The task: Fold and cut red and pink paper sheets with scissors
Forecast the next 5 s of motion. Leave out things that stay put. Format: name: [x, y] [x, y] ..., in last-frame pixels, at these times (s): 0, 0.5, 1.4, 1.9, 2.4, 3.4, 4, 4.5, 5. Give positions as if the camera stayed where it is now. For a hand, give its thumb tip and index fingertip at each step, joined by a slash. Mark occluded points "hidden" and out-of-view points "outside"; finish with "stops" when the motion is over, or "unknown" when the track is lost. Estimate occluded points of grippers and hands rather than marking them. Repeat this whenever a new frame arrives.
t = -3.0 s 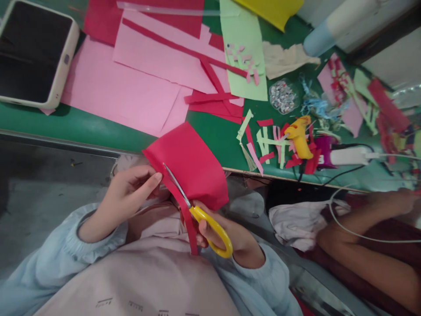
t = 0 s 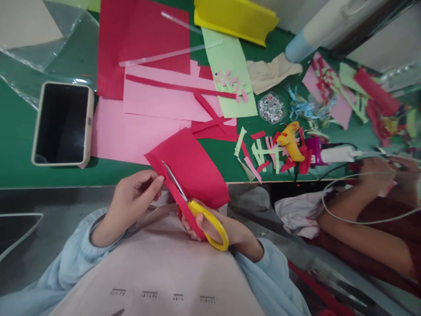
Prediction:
narrow red paper sheet: [191, 167] [191, 166] [193, 168] [195, 167] [195, 166] [197, 168] [197, 170] stops

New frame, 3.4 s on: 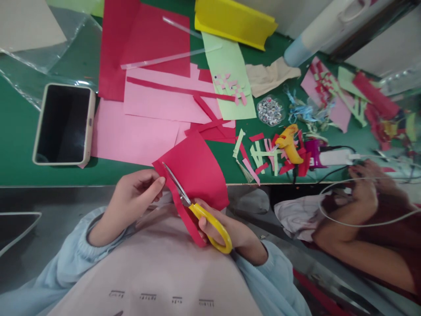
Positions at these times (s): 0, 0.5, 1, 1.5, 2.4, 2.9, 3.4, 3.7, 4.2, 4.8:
yellow and red handled scissors: [196, 209] [196, 210] [196, 210] [196, 210] [198, 210] [196, 209] [193, 210] [194, 205] [186, 200] [184, 200]
narrow red paper sheet: [195, 169] [196, 171] [196, 172] [197, 173] [195, 173] [194, 175] [190, 175] [184, 173] stops
red paper strip: [182, 210] [181, 210] [183, 210] [186, 210] [188, 209] [188, 210] [188, 206] [183, 208] [174, 208] [173, 205]
left hand: [162, 180]/[159, 192] [163, 180]/[160, 193] [166, 182]/[160, 198] [160, 177]/[157, 191] [160, 178]/[157, 192] [158, 179]/[156, 192] [156, 178]/[156, 190] [150, 176]/[150, 189] [151, 176]/[148, 191] [150, 177]/[147, 194]
right hand: [189, 214]/[184, 217] [188, 229]/[190, 215] unknown

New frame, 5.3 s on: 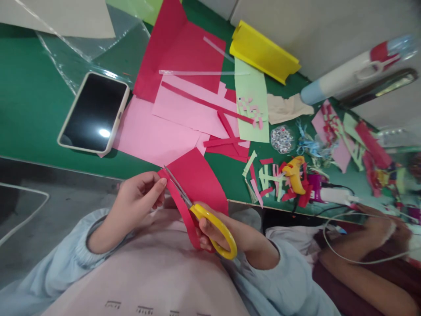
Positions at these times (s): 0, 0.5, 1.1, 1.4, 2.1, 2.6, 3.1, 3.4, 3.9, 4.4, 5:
yellow and red handled scissors: [198, 211] [197, 210] [197, 210] [197, 211] [229, 223] [243, 165] [255, 152] stops
narrow red paper sheet: [200, 180] [200, 179] [200, 179] [200, 179] [198, 178] [205, 183] [214, 189] [221, 200] stops
red paper strip: [185, 213] [185, 213] [185, 214] [185, 214] [183, 209] [187, 207] [195, 203] [198, 208] [195, 207] [196, 213] [194, 217]
left hand: [168, 179]/[161, 195] [167, 181]/[161, 198] [167, 182]/[160, 198] [167, 182]/[160, 199] [162, 165]/[158, 182] [172, 162]/[168, 173] [183, 173]/[179, 184] [190, 182]/[184, 194] [192, 182]/[189, 193] [192, 184]/[189, 190] [190, 181]/[185, 196]
right hand: [197, 219]/[197, 224] [196, 218]/[198, 221] [201, 198]/[189, 212] [199, 202]/[192, 214] [232, 234]/[215, 222] [241, 177]/[248, 163] [232, 158]/[227, 147] [196, 170]/[194, 173] [195, 177]/[195, 180] [197, 180]/[198, 184] [197, 179]/[198, 185]

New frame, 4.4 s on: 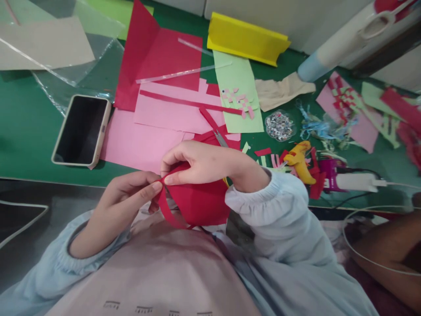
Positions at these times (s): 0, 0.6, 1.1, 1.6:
narrow red paper sheet: [197, 199] [199, 200] [199, 200] [194, 153]
red paper strip: [167, 215] [169, 219] [170, 219] [138, 198]
left hand: [160, 186]/[162, 192] [163, 183]/[160, 198] [162, 184]/[162, 197] [120, 162]/[121, 172]
right hand: [167, 181]/[169, 186] [168, 181]/[171, 187] [169, 181]/[171, 187] [235, 90]/[230, 99]

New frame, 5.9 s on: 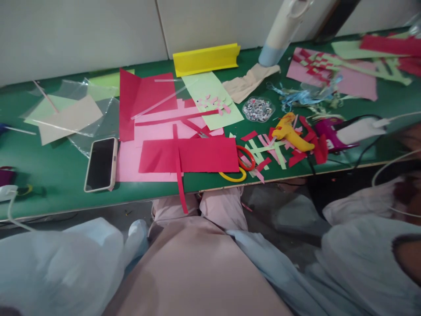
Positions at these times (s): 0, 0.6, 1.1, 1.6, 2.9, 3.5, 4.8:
red paper strip: [179, 169] [179, 169] [180, 171] [178, 168] [170, 185] [173, 189] [174, 188]

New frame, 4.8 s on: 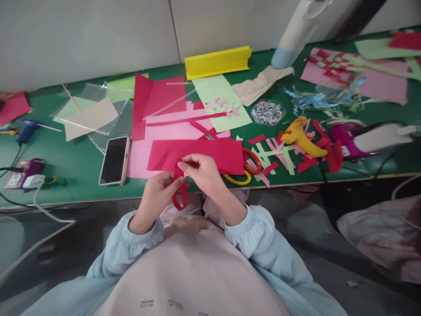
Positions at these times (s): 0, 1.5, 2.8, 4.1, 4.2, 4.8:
red paper strip: [180, 187] [180, 184] [191, 170] [202, 159] [201, 155] [213, 131]
long red paper strip: [187, 119] [187, 119] [187, 119] [187, 119] [187, 119] [197, 117]
left hand: [185, 177]/[179, 186] [187, 177]/[176, 173] [192, 181]/[190, 187] [182, 164]/[173, 171] [182, 154]/[173, 161] [176, 119]/[177, 121]
right hand: [177, 163]/[179, 164] [178, 160]/[184, 164] [197, 144]/[203, 151] [223, 154]/[227, 157] [225, 150]/[230, 154] [232, 132]/[237, 134]

